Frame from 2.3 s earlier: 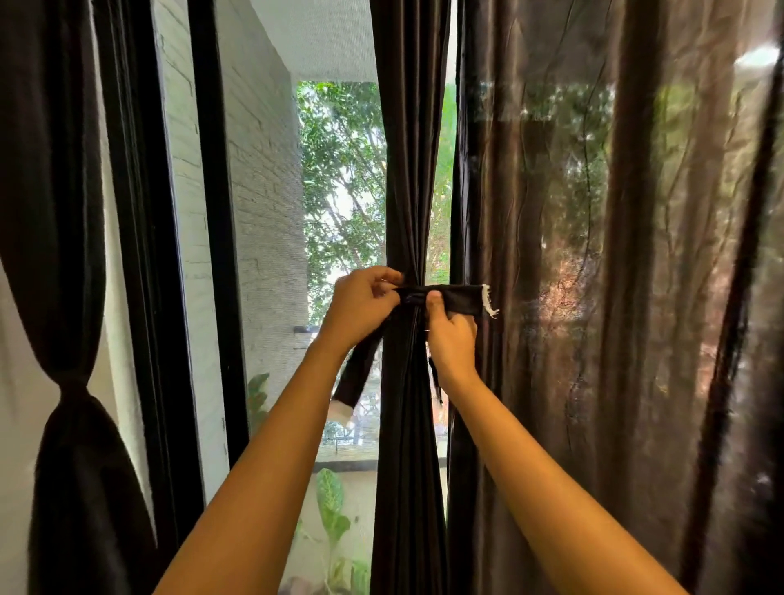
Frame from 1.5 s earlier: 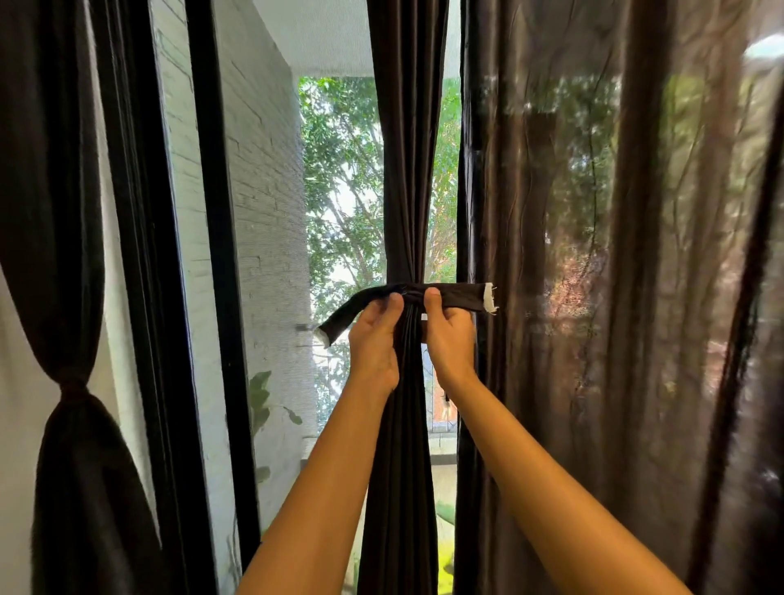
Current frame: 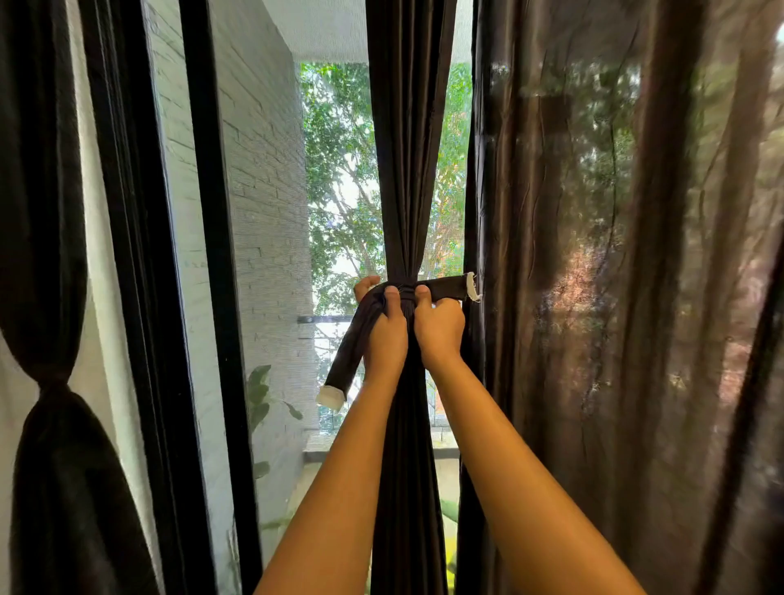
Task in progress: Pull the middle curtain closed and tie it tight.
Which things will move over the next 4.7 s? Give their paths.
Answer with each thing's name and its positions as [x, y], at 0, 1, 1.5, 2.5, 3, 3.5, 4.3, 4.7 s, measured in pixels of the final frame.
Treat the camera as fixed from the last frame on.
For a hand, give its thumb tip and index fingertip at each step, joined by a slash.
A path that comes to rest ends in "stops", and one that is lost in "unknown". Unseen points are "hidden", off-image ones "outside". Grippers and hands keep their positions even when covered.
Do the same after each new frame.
dark brown curtain: [404, 264] [398, 259] [393, 260] [388, 262] [393, 262] [403, 262] stops
dark tieback with white ends: [405, 292] [399, 287] [395, 287] [387, 296] [399, 295] [402, 295] [404, 304] [403, 303]
left hand: [389, 283]/[386, 285] [382, 282]/[357, 303] [374, 275]/[377, 314] [401, 310]/[392, 304] [406, 307]/[398, 299] [386, 295]/[386, 302] [398, 288]/[387, 298] [393, 285]/[383, 296]
right hand: [423, 285]/[417, 308] [412, 277]/[415, 298] [404, 277]/[410, 284] [402, 274]/[409, 299] [406, 281]/[411, 292] [413, 297]/[410, 294] [402, 308]/[413, 332] [399, 304]/[390, 319]

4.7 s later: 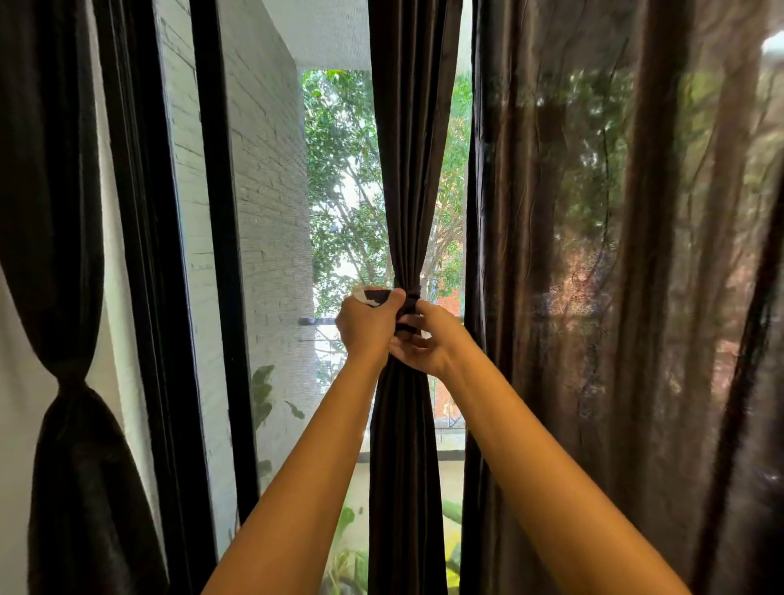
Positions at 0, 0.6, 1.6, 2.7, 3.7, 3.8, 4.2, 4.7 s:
dark tieback with white ends: [409, 303] [408, 303] [417, 305] [418, 293] [423, 293] [423, 290] [415, 299] [404, 289]
left hand: [399, 285]/[390, 296] [399, 297]/[393, 307] [406, 295]/[406, 301] [401, 286]/[400, 298] [414, 305]/[408, 317] [417, 308]/[411, 313] [413, 337]/[411, 352] [398, 330]/[394, 347]
right hand: [405, 303]/[396, 318] [400, 279]/[396, 295] [404, 289]/[407, 305] [437, 276]/[447, 294] [428, 256]/[427, 255] [430, 242]/[429, 236] [431, 245]/[433, 236] [427, 247]/[424, 241]

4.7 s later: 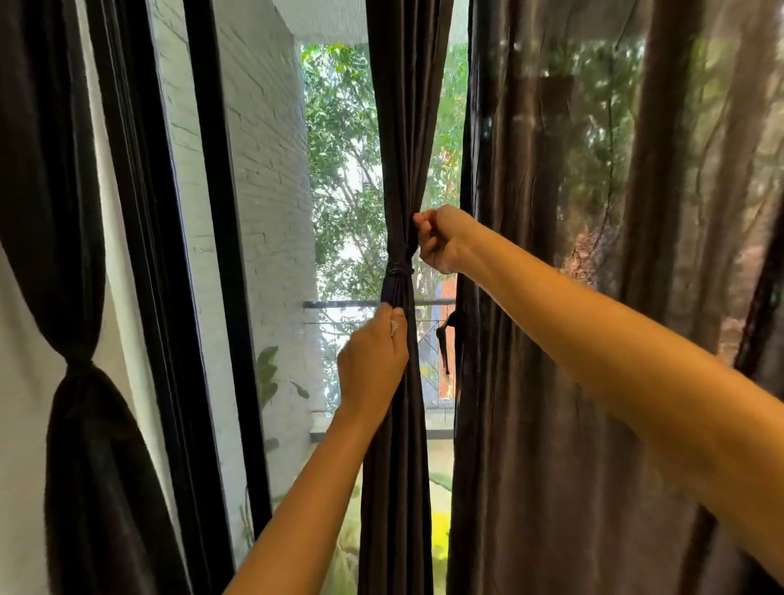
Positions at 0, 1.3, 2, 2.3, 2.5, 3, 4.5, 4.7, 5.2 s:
dark brown curtain: [401, 245] [455, 201] stops
dark tieback with white ends: [399, 269] hidden hidden [437, 255] stops
dark brown curtain: [610, 258] [642, 234] [691, 189] [762, 180] outside outside outside [770, 169] [761, 191]
left hand: [394, 310]/[391, 327] [530, 99]/[476, 82] [581, 48]/[572, 55] [689, 36]/[695, 41] [749, 49]/[759, 50] outside [714, 58]/[708, 40] [668, 59]/[670, 47] [671, 95]/[672, 106]
right hand: [424, 226]/[420, 219] [640, 137]/[679, 115] [673, 101]/[681, 81] [733, 89]/[735, 82] [776, 91]/[781, 80] outside [732, 61]/[745, 17] [680, 51]/[693, 18] [722, 90]/[732, 60]

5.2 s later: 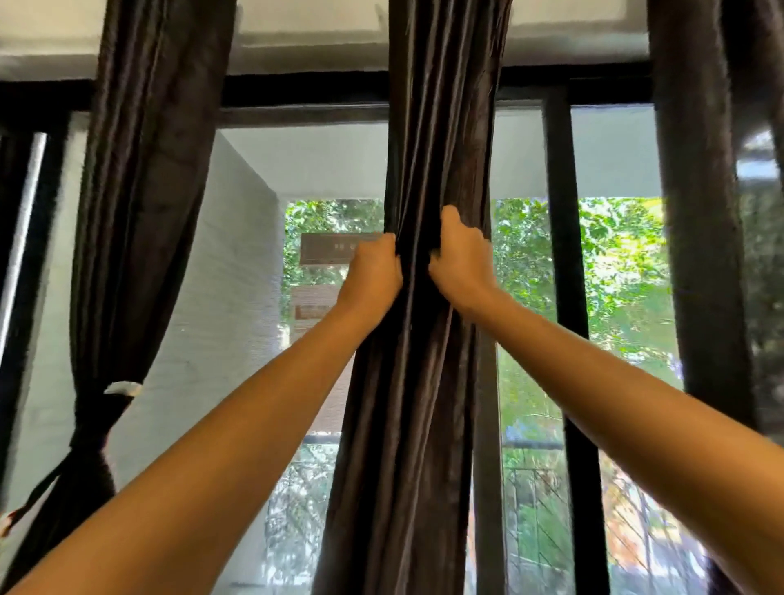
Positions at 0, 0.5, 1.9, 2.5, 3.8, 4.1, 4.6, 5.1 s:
dark brown curtain: [414, 374] [443, 392] [471, 406] [476, 429] [482, 500] [484, 506] [484, 506] [484, 522]
left hand: [390, 254]/[396, 264] [397, 301]/[404, 310] [462, 431]/[456, 441] [458, 471]/[450, 490] [473, 576]/[477, 577] [469, 578]/[473, 576] [475, 579]/[469, 568] [479, 593]/[469, 574]
right hand: [440, 250]/[444, 222] [478, 300]/[466, 274] [487, 460]/[470, 430] [491, 507]/[472, 505] [483, 586]/[467, 538] outside/[477, 536] outside outside

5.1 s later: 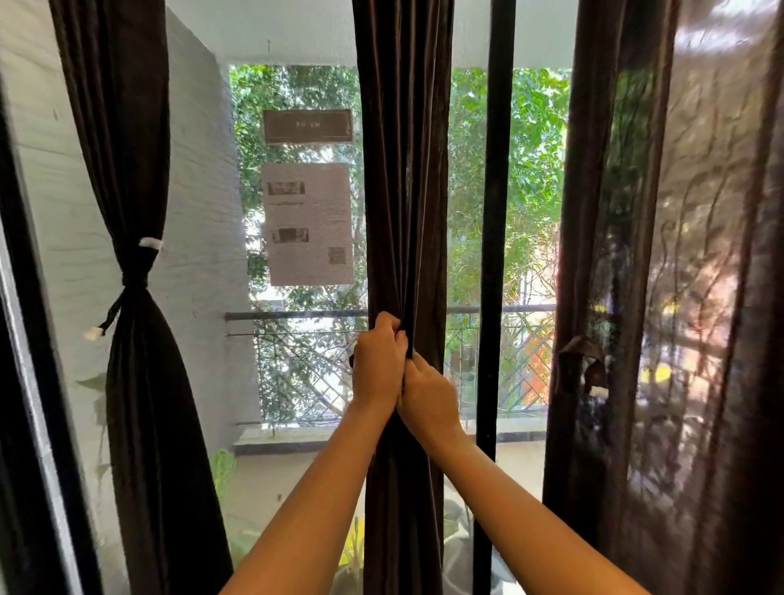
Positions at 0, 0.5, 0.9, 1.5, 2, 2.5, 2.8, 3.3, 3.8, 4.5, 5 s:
dark tieback with white ends: [353, 361] [353, 361] [353, 361] [353, 361] [353, 361] [353, 361] [353, 361] [353, 361] [360, 351] [376, 349] [361, 350]
left hand: [400, 326]/[396, 321] [417, 331]/[402, 320] [391, 336]/[384, 328] [382, 341]/[383, 333] [385, 356]/[388, 338] [388, 358]/[391, 338] [390, 360]/[391, 338] [395, 369]/[395, 352] [399, 375]/[387, 359] [384, 350]/[390, 369] [386, 364]/[379, 355]
right hand: [397, 378]/[399, 366] [387, 379]/[400, 357] [446, 323]/[454, 314] [422, 351]/[425, 332] [430, 373]/[435, 339] [417, 370]/[417, 341] [408, 360]/[404, 337] [410, 374]/[400, 345] [387, 354]/[396, 351] [414, 392]/[407, 347] [403, 392]/[413, 349]

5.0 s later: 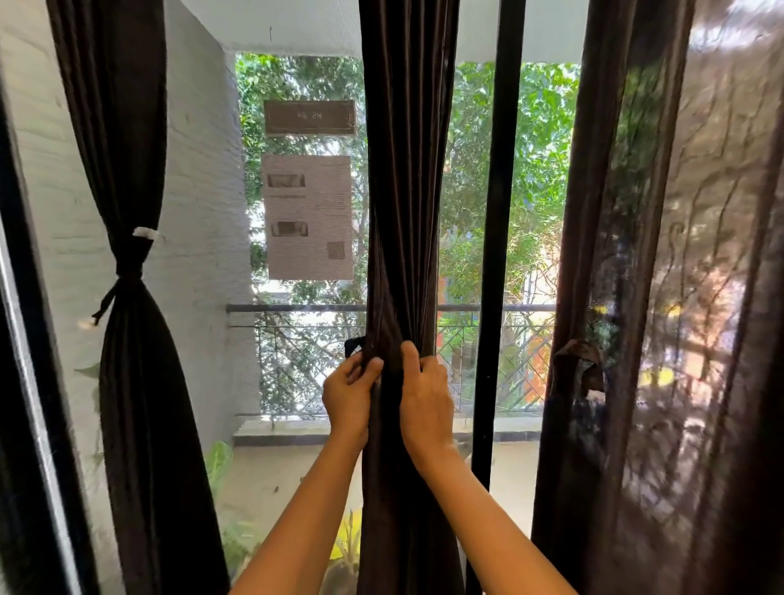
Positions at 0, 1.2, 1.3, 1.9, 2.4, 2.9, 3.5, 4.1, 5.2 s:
dark brown curtain: [402, 304] [394, 308] [395, 309] [392, 310] [388, 312] [387, 313] [381, 309] [383, 310] [392, 310]
dark tieback with white ends: [355, 347] [365, 359] [364, 360] [355, 360] [391, 372] [380, 360] [376, 354] [380, 351] [384, 354]
left hand: [379, 362]/[372, 353] [386, 372]/[393, 367] [395, 372]/[389, 374] [375, 385]/[368, 364] [376, 386]/[373, 349] [377, 387]/[354, 367] [364, 363]/[381, 370] [378, 354]/[370, 366] [365, 350]/[362, 364]
right hand: [395, 392]/[407, 349] [394, 389]/[387, 362] [396, 397]/[384, 370] [372, 385]/[391, 361] [424, 357]/[380, 367] [377, 357]/[377, 377] [384, 340]/[383, 377] [397, 341]/[388, 368] [405, 348]/[400, 390]

